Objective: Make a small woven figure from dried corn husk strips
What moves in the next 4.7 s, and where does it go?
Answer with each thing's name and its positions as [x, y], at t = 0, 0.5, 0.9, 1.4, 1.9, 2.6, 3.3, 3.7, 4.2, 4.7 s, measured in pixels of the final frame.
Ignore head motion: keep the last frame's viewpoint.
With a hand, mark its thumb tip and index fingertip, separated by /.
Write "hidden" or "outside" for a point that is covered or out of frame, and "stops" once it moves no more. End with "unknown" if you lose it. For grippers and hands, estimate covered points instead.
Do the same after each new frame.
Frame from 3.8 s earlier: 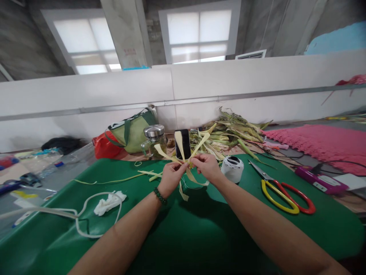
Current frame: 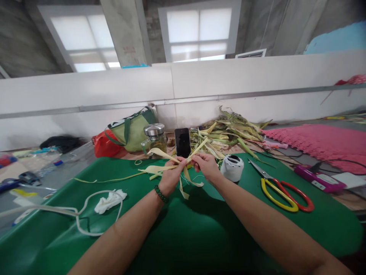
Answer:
woven corn husk strips: [186, 162] [189, 163] [187, 163] [185, 161] [186, 161] [184, 162] [189, 163] [189, 165] [190, 166] [192, 170]
left hand: [188, 159]/[186, 163] [191, 163]/[189, 168] [187, 163]/[188, 167] [190, 160]/[187, 164] [190, 166]/[191, 162] [188, 159]/[187, 162] [192, 163]/[194, 175] [193, 167]/[193, 176] [194, 167]/[192, 178] [195, 174]/[194, 181]
right hand: [191, 156]/[193, 163] [193, 160]/[195, 162] [194, 150]/[197, 159] [186, 159]/[188, 165] [189, 158]/[191, 164] [190, 161]/[195, 167] [190, 159]/[192, 166] [192, 164]/[192, 166] [191, 158]/[195, 166] [192, 161]/[195, 167]

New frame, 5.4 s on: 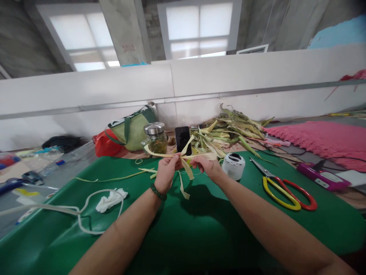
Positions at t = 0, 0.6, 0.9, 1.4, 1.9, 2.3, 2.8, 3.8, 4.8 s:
woven corn husk strips: [182, 156] [183, 158] [183, 159] [186, 162] [193, 167] [192, 169] [182, 158] [178, 157] [182, 157]
left hand: [182, 153]/[182, 154] [187, 157]/[181, 155] [188, 158]/[181, 158] [193, 162]/[187, 163] [201, 174]/[198, 170] [199, 168]/[198, 171] [188, 157]/[184, 156] [182, 152]/[177, 157] [184, 155]/[184, 155]
right hand: [194, 158]/[191, 165] [194, 152]/[194, 157] [192, 153]/[196, 159] [189, 157]/[191, 162] [191, 155]/[194, 164] [189, 156]/[188, 161] [180, 168]/[184, 174] [182, 173]/[181, 176] [182, 166]/[183, 167]

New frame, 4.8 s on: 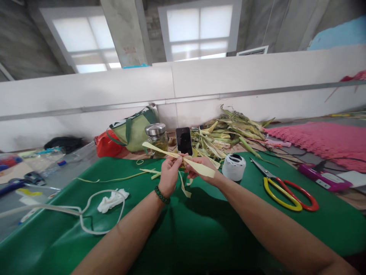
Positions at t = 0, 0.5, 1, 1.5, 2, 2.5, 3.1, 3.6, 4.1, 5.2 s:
woven corn husk strips: [184, 157] [187, 159] [188, 160] [194, 169] [188, 163] [194, 160] [189, 162] [186, 163] [186, 165] [190, 173]
left hand: [185, 155]/[185, 156] [190, 160]/[190, 156] [191, 159]/[191, 166] [199, 169]/[197, 177] [196, 163]/[192, 170] [180, 155]/[178, 155] [195, 162]/[195, 166] [192, 162]/[190, 167] [198, 169]/[195, 180] [201, 174]/[196, 185]
right hand: [183, 167]/[184, 167] [186, 159]/[188, 164] [187, 164]/[191, 175] [195, 149]/[199, 157] [188, 161]/[188, 164] [192, 158]/[196, 162] [188, 160]/[188, 168] [190, 162]/[189, 159] [188, 167]/[187, 168] [189, 168]/[188, 170]

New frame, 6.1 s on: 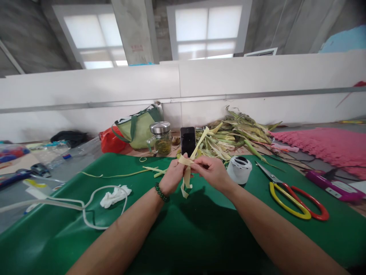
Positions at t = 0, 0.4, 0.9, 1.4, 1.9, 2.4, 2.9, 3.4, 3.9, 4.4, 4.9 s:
woven corn husk strips: [189, 163] [190, 163] [190, 163] [191, 162] [190, 161] [189, 160] [187, 160] [193, 163] [195, 161] [196, 163] [193, 158]
left hand: [193, 154]/[194, 167] [195, 158]/[197, 165] [194, 166]/[194, 165] [199, 167]/[198, 166] [194, 157]/[194, 162] [196, 159]/[195, 161] [195, 160]/[192, 160] [194, 169]/[196, 169] [197, 171]/[197, 176] [204, 173]/[198, 179] [198, 161]/[200, 163]
right hand: [192, 164]/[192, 169] [194, 165]/[194, 167] [193, 165]/[192, 168] [195, 164]/[192, 167] [195, 164]/[192, 168] [194, 164]/[192, 166] [189, 170]/[186, 172] [194, 163]/[194, 165] [195, 162]/[197, 169] [196, 160]/[198, 168] [196, 155]/[202, 167]

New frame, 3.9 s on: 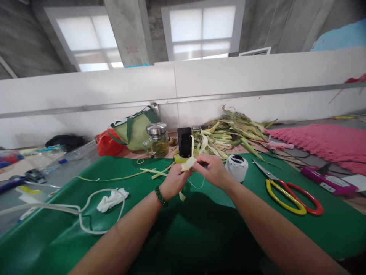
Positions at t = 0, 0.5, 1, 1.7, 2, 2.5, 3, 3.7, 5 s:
left hand: [194, 172]/[194, 177] [200, 173]/[195, 179] [194, 161]/[196, 163] [195, 160]/[196, 163] [193, 159]/[195, 163] [195, 160]/[198, 163] [193, 159]/[195, 161] [192, 158]/[194, 161] [198, 164]/[198, 167]
right hand: [192, 162]/[194, 170] [192, 160]/[195, 168] [192, 156]/[199, 167] [194, 155]/[204, 167] [194, 157]/[198, 167] [191, 160]/[193, 167] [192, 161]/[190, 163] [192, 160]/[192, 164] [192, 158]/[192, 161]

